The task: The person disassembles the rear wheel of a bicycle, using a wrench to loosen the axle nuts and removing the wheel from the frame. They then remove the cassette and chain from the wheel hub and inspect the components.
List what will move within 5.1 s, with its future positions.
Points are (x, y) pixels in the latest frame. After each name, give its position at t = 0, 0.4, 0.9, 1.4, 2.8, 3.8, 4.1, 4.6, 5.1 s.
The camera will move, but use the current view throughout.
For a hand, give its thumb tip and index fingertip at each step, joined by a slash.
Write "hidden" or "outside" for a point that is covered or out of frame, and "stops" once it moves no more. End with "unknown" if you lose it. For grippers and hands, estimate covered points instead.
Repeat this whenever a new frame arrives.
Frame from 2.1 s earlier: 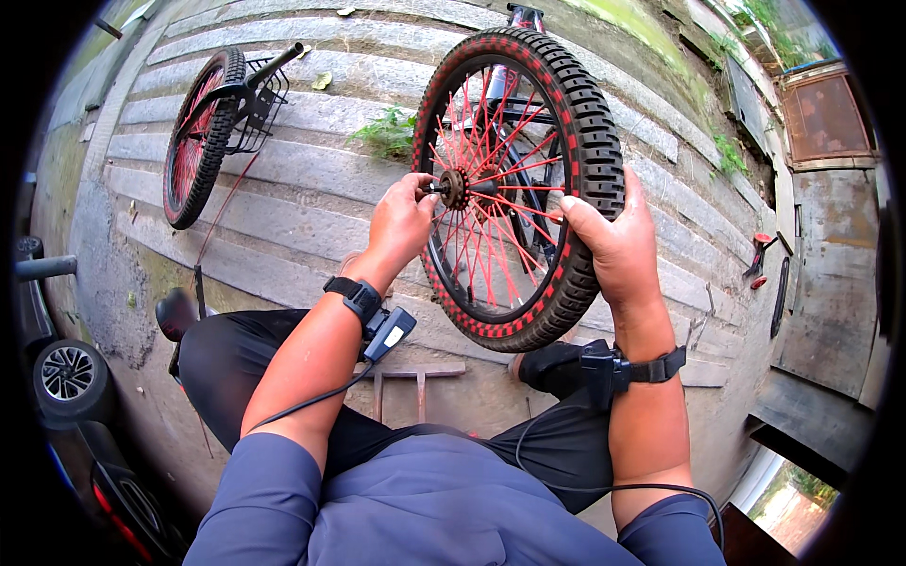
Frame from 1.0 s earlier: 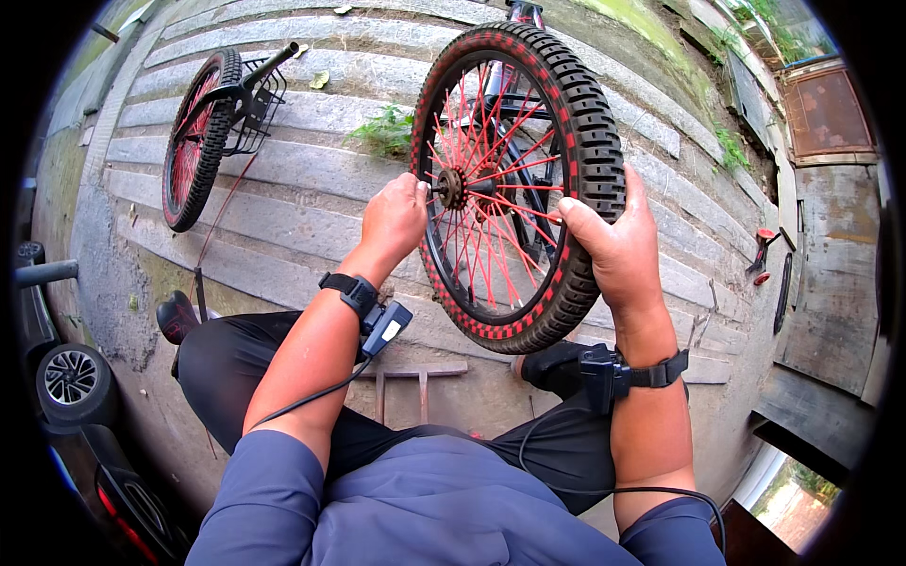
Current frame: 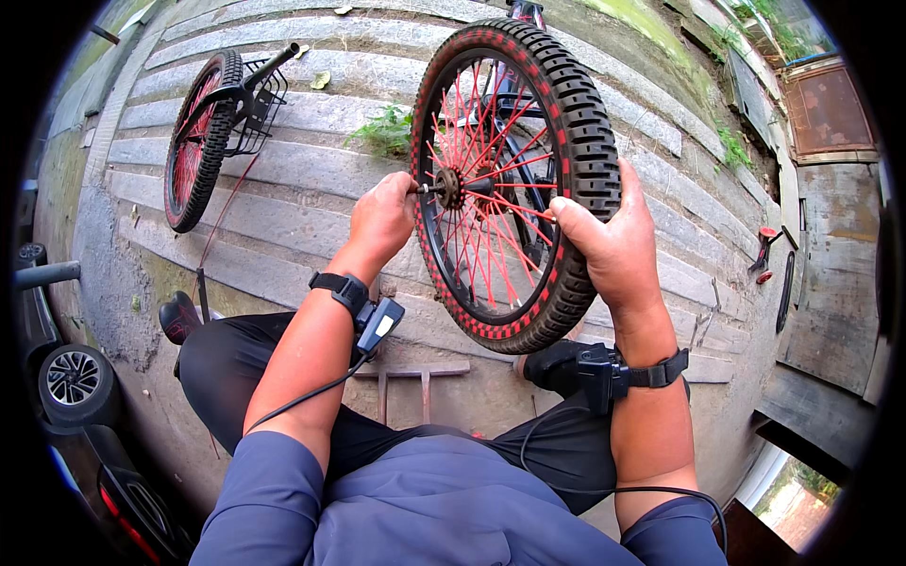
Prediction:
rear bicycle wheel with red spokes: (512, 187) (506, 184) (504, 183) (500, 183) (492, 182) (395, 190) (376, 207) (379, 207) (379, 195)
left hand: (413, 193)/(410, 190) (415, 193)/(408, 190) (411, 185)/(409, 205) (405, 187)/(399, 201) (419, 198)/(416, 191) (378, 207)/(384, 223) (355, 228)/(360, 237) (353, 227)/(354, 229) (361, 226)/(361, 219)
right hand: (559, 205)/(584, 160) (554, 201)/(578, 152) (543, 202)/(574, 149) (535, 206)/(570, 146) (525, 212)/(560, 148) (401, 338)/(460, 202) (375, 361)/(421, 226) (377, 353)/(424, 215) (389, 328)/(431, 202)

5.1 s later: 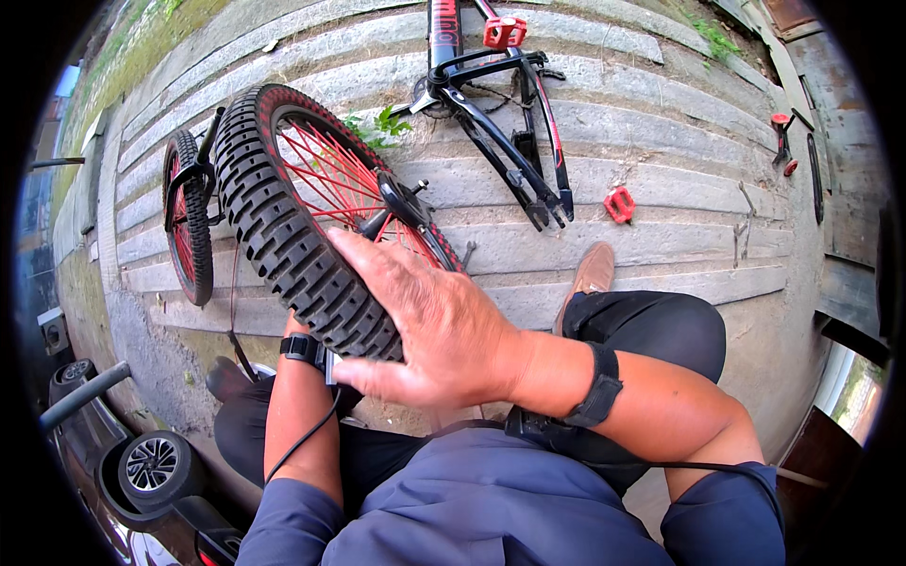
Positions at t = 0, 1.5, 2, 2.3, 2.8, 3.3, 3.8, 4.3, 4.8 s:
rear bicycle wheel with red spokes: (337, 219) (339, 263) (327, 266) (330, 266) (330, 267) (335, 273) (269, 276) (274, 276) (277, 275)
black band brake housing with lever: (401, 201) (381, 204) (377, 204) (381, 205) (386, 199) (386, 198) (386, 203) (389, 200) (393, 198)
left hand: (347, 247)/(347, 240) (261, 224)/(257, 198) (250, 230)/(249, 197) (249, 231)/(248, 199) (244, 231)/(246, 199) (244, 230)/(246, 197) (239, 232)/(239, 200) (246, 222)/(248, 189) (244, 217)/(246, 184)
right hand: (351, 363)/(347, 227) (383, 247)/(390, 163) (375, 236)/(361, 179) (381, 240)/(366, 179) (391, 233)/(371, 171) (390, 234)/(370, 171) (392, 200)/(396, 168) (396, 177)/(404, 183) (401, 178)/(412, 181)

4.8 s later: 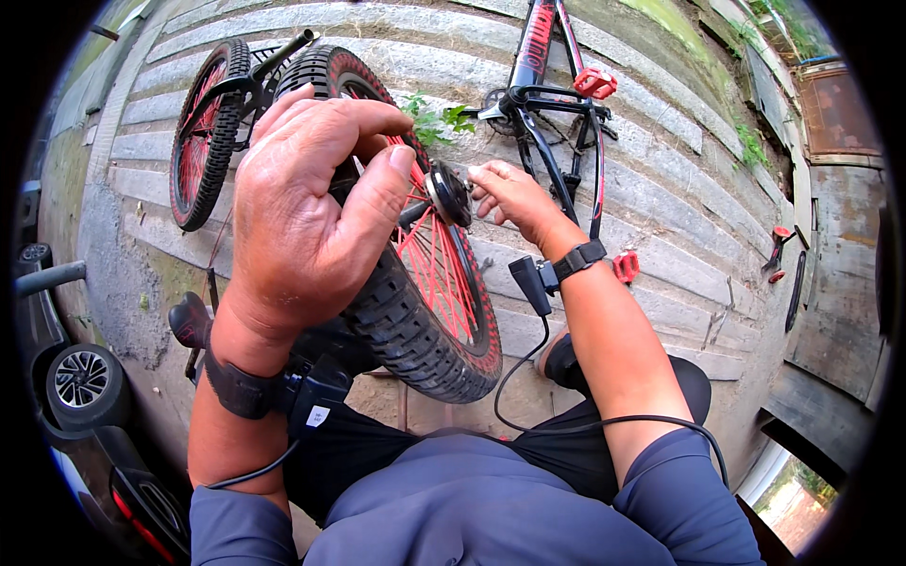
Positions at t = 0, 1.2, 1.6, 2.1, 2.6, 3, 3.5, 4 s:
left hand: (394, 159)/(400, 124) (399, 151)/(404, 121) (402, 152)/(406, 120) (406, 151)/(412, 117) (404, 151)/(410, 118) (402, 146)/(410, 117) stops

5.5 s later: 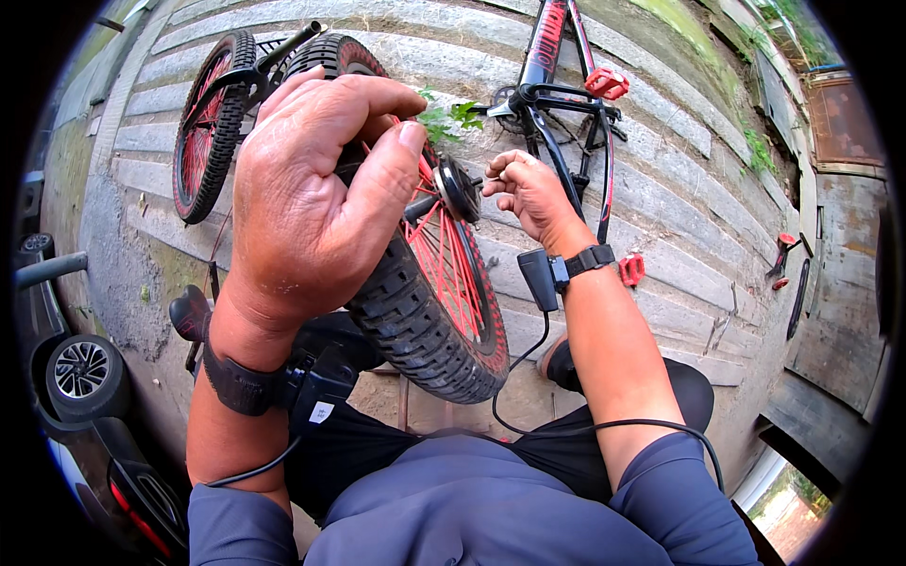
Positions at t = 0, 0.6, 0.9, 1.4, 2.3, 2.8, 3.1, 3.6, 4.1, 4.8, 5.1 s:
rear bicycle wheel with red spokes: (411, 241) (412, 238) (413, 232) (399, 220) (417, 257) (445, 242) (450, 239) (450, 245) (447, 246) (470, 199) (482, 189)
black band brake housing with lever: (459, 190) (459, 187) (461, 185) (544, 165) (693, 363) (687, 326) (690, 315) (654, 293) (539, 304) (509, 280) (508, 282)
left hand: (396, 131)/(409, 105) (396, 129)/(409, 103) (393, 128)/(404, 98) (348, 131)/(365, 102) (371, 132)/(406, 99) (372, 101)/(411, 68) (370, 97)/(410, 68) (376, 94)/(412, 69) (380, 95)/(419, 68) (355, 119)/(407, 71) (373, 122)/(423, 78)
right hand: (493, 167)/(486, 164) (451, 213)/(461, 171) (451, 207)/(454, 169) (553, 161)/(542, 169) (755, 407)/(673, 294) (774, 320)/(663, 261) (773, 299)/(667, 255) (719, 282)/(628, 257) (523, 312)/(542, 313) (509, 263)/(514, 289) (512, 258)/(510, 286)

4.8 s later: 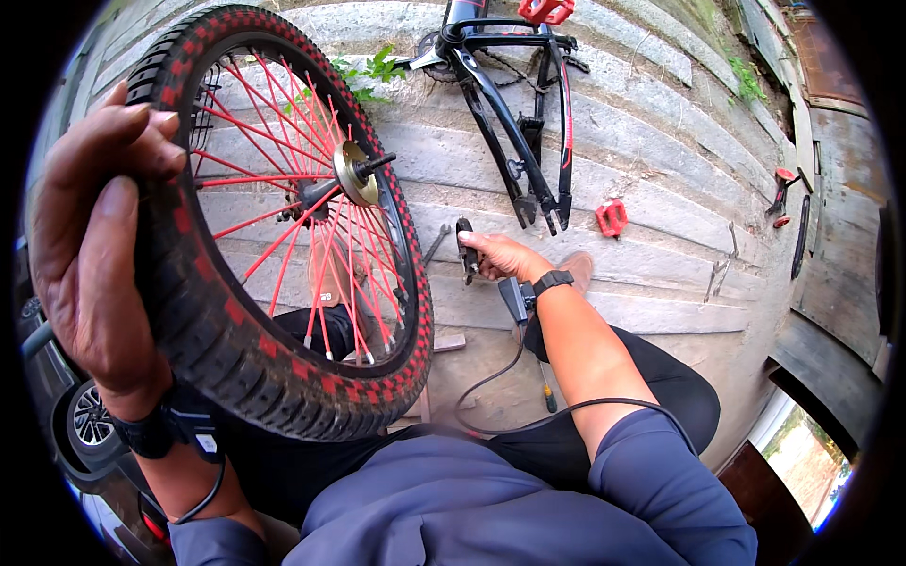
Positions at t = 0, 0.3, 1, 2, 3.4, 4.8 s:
rear bicycle wheel with red spokes: (283, 219) (296, 200) (302, 215) (310, 228) (273, 309) (368, 293)
black band brake housing with lever: (466, 249) (467, 250) (475, 235) (477, 234) (486, 214) outside
left hand: (107, 203)/(146, 107) (109, 206)/(154, 109) (124, 173)/(166, 77) (121, 165)/(176, 63) (185, 123)/(228, 68) (226, 71)/(269, 3)
right hand: (461, 231)/(474, 257) (466, 223)/(471, 253) (499, 220)/(503, 232) (492, 238)/(489, 232) (511, 222)/(513, 225) (676, 145)/(580, 55)

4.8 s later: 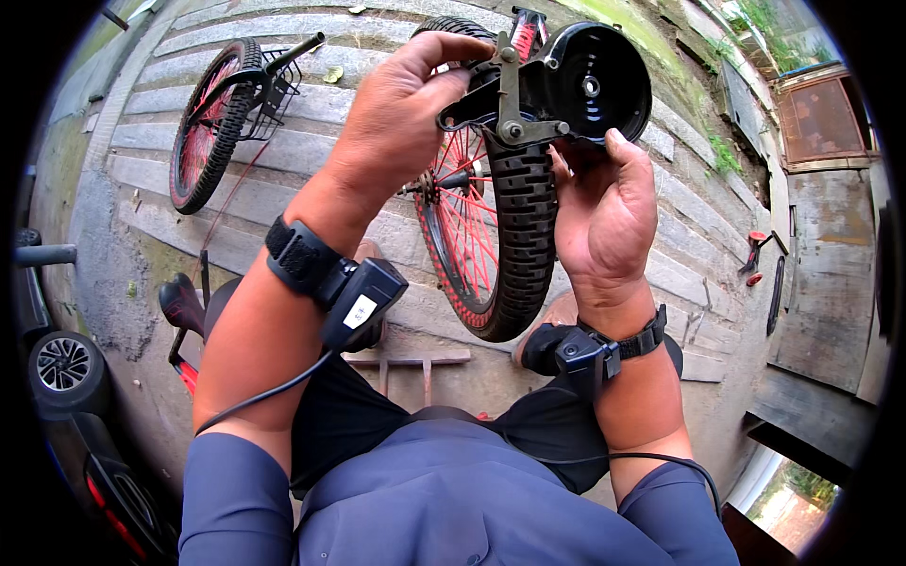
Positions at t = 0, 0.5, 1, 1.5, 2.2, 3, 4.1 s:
rear bicycle wheel with red spokes: (488, 198) (479, 199) (477, 206) (480, 190) (444, 176) (453, 174) (452, 187)
black band brake housing with lever: (583, 88) (578, 82) (565, 82) (486, 19) (176, 344) (229, 372) hidden
left hand: (467, 71)/(488, 54) (484, 126)/(491, 125) (475, 116)/(492, 149) (365, 41)/(395, 84) (178, 360)/(189, 357) (234, 384)/(240, 379) (136, 151)/(169, 133)
right hand: (623, 133)/(593, 107) (618, 128)/(591, 103) (614, 123)/(598, 93) (631, 123)/(585, 96) (604, 111)/(580, 83) (612, 98)/(576, 74) (500, 121)/(496, 102)

